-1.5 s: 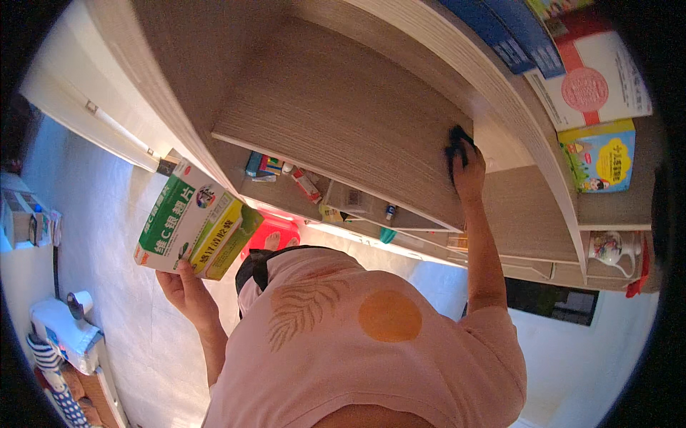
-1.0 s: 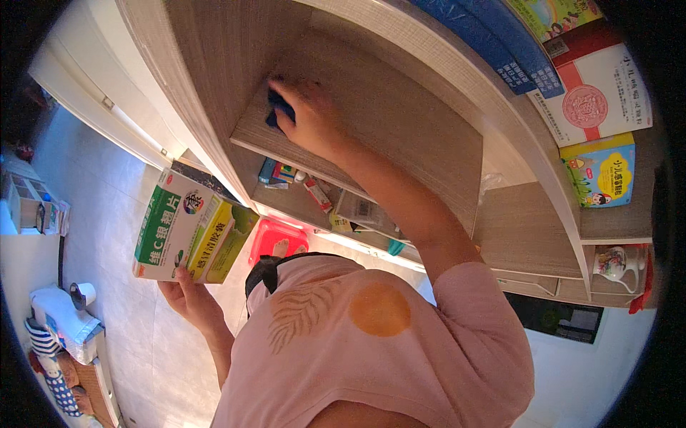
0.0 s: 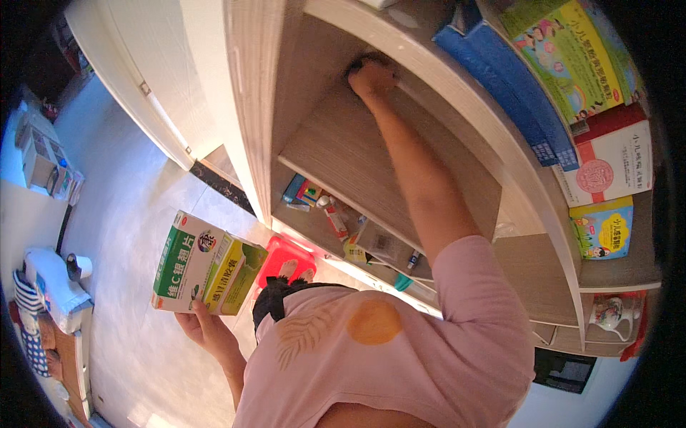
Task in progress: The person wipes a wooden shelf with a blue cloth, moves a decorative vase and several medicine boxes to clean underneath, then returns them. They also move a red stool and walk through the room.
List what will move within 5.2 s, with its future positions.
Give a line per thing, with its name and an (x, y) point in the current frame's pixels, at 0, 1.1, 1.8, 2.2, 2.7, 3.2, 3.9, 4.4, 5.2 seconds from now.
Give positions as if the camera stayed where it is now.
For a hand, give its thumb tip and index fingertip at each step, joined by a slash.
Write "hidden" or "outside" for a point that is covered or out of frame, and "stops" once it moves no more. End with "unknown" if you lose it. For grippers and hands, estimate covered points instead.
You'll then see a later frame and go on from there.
dark blue cloth: (359, 64) (490, 204) (469, 217) stops
green and white medicine box: (188, 262) (196, 225) (202, 223) (237, 223) (293, 79) hidden (606, 270) (544, 259) (618, 251)
yellow-green medicine box: (236, 276) (242, 258) (252, 260) (280, 271) (412, 312) (638, 292) (513, 327) (506, 300) hidden
left hand: (193, 300)/(185, 289) (195, 275)/(189, 263) (201, 279)/(188, 259) (213, 274)/(195, 239) unknown
right hand: (358, 69)/(366, 60) (497, 207)/(501, 194) (344, 233)/(366, 190) (368, 239)/(365, 218) (422, 269)/(421, 254) (518, 322)/(527, 305) (532, 359)/(556, 327) (544, 332)/(553, 287) (531, 351)/(558, 312)

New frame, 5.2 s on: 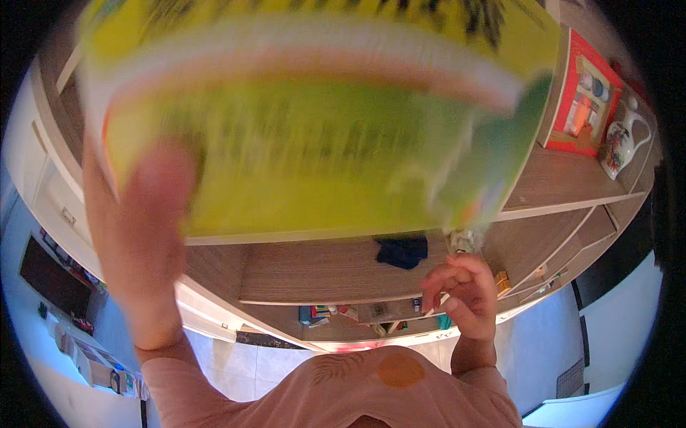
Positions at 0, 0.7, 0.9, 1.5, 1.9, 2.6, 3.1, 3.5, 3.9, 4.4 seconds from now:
green and white medicine box: (376, 185) (387, 83) (397, 96) (479, 131) (479, 131) (479, 131) (479, 131) hidden hidden hidden
yellow-green medicine box: (316, 123) (446, 79) (451, 81) (452, 74) (452, 74) (452, 74) (452, 74) hidden hidden hidden
left hand: (246, 239)/(186, 117) (422, 19)/(418, 44) (427, 32)/(422, 54) (407, 21)/(406, 35) (97, 346)/(90, 329) (283, 303)/(295, 269) (273, 299)/(294, 270) (268, 289)/(284, 265) (268, 283)/(275, 263) (254, 292)/(272, 267)
right hand: (449, 312)/(453, 258) (468, 328)/(469, 310) (467, 330)/(468, 316) (440, 338)/(434, 334) (391, 267)/(385, 237) (382, 256)/(381, 233) (410, 275)/(420, 256) (413, 271)/(415, 257) (410, 269)/(413, 261) (417, 274)/(419, 271)

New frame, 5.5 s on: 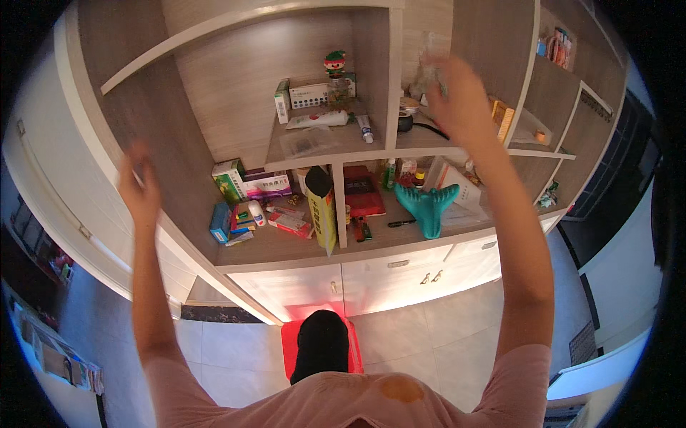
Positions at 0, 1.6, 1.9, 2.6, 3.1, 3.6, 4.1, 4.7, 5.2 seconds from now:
dark blue cloth: (310, 3) (310, 3) (310, 3) (310, 3) (310, 3) (310, 3) outside (269, 317) outside
left hand: (143, 161)/(145, 146) outside outside (260, 427)/(262, 425) (241, 334)/(244, 333) outside outside (274, 330)/(263, 324) outside

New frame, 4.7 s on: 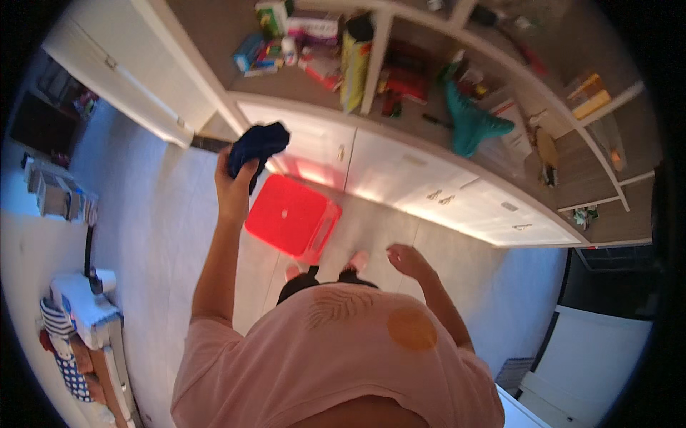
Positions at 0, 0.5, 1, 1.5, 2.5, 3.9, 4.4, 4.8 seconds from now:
dark blue cloth: (257, 148) (206, 296) (209, 297) (232, 289) (289, 297) (314, 210) (381, 182) (398, 192)
red plastic stool: (290, 216) (290, 216) (291, 216) (339, 233) (422, 269) (432, 259) stops
left hand: (253, 161)/(246, 152) (200, 294)/(202, 293) (204, 296)/(205, 295) (228, 289)/(227, 287) (291, 301)/(283, 298) (290, 191)/(303, 160) outside outside
right hand: (388, 253)/(389, 250) (286, 230)/(292, 221) (278, 224)/(291, 222) (336, 245)/(350, 247) (421, 280)/(427, 278) (313, 196)/(306, 189) (395, 167)/(378, 165) (414, 181)/(398, 176)

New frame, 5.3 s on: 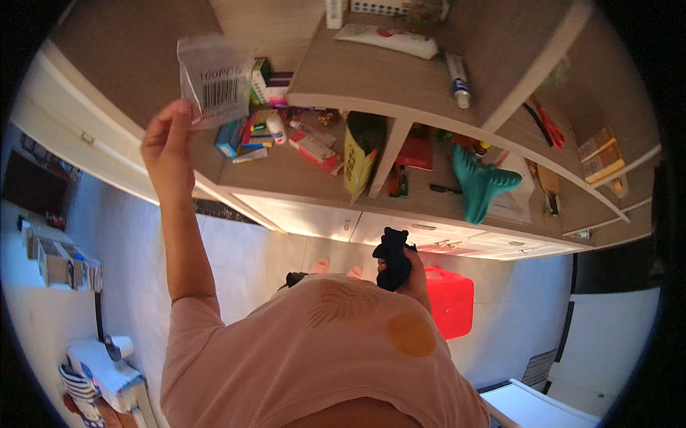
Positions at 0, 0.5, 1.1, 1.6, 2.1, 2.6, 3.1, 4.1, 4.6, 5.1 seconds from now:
dark blue cloth: (393, 258) (389, 258) (392, 259) (375, 277) (365, 287) (269, 321) (201, 389) (122, 312) (148, 261) (93, 238)
small clear plastic bag: (217, 81) (272, 180) (277, 179) (289, 187) (297, 223) (212, 342) (196, 396) (123, 317) (152, 253) (93, 238)
left hand: (191, 112)/(194, 104) (256, 192)/(259, 193) (261, 195)/(263, 192) (272, 199)/(275, 197) (276, 238)/(280, 234) (218, 355)/(213, 351) (201, 410)/(197, 406) (112, 386)/(111, 384) (77, 322)/(74, 319) (114, 334)/(115, 334)
right hand: (407, 248)/(388, 244) (400, 244)/(382, 246) (402, 248)/(387, 244) (387, 269)/(373, 262) (379, 282)/(363, 267) (254, 313)/(248, 308) (193, 391)/(180, 384) (117, 310)/(118, 308) (143, 253)/(147, 250) (89, 234)/(91, 231)

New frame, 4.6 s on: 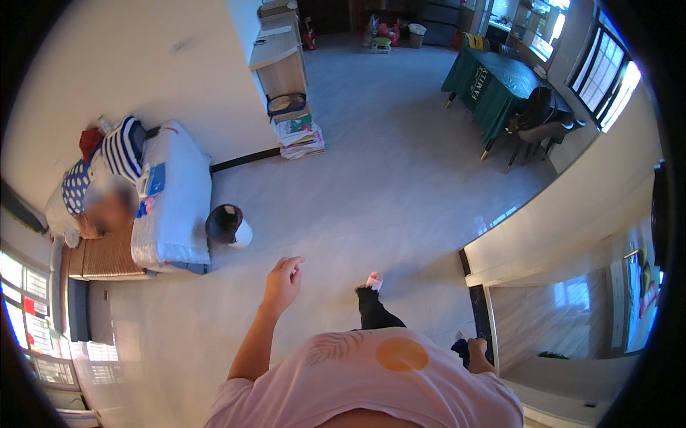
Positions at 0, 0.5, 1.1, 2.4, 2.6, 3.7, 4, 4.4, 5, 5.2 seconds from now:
dark blue cloth: (461, 349) (431, 199) (448, 180) (427, 70) (419, 49) (418, 21) (420, 19) (426, 18) (423, 13) (422, 14)
small clear plastic bag: (461, 335) (418, 180) hidden (428, 67) (416, 47) (389, 16) (392, 16) (390, 26) hidden hidden
left hand: (297, 271)/(300, 261) (288, 287)/(287, 288) (326, 112)/(326, 109) (361, 37)/(360, 38) (374, 30)/(373, 30) (388, 15)/(387, 16) (391, 16)/(390, 16) (390, 26)/(389, 26) (385, 34)/(384, 35) (386, 33)/(385, 34)
right hand: (469, 339)/(471, 340) (432, 184)/(435, 186) (453, 173)/(456, 178) (429, 67)/(431, 70) (419, 45)/(421, 49) (421, 20)/(419, 21) (424, 18)/(421, 19) stops

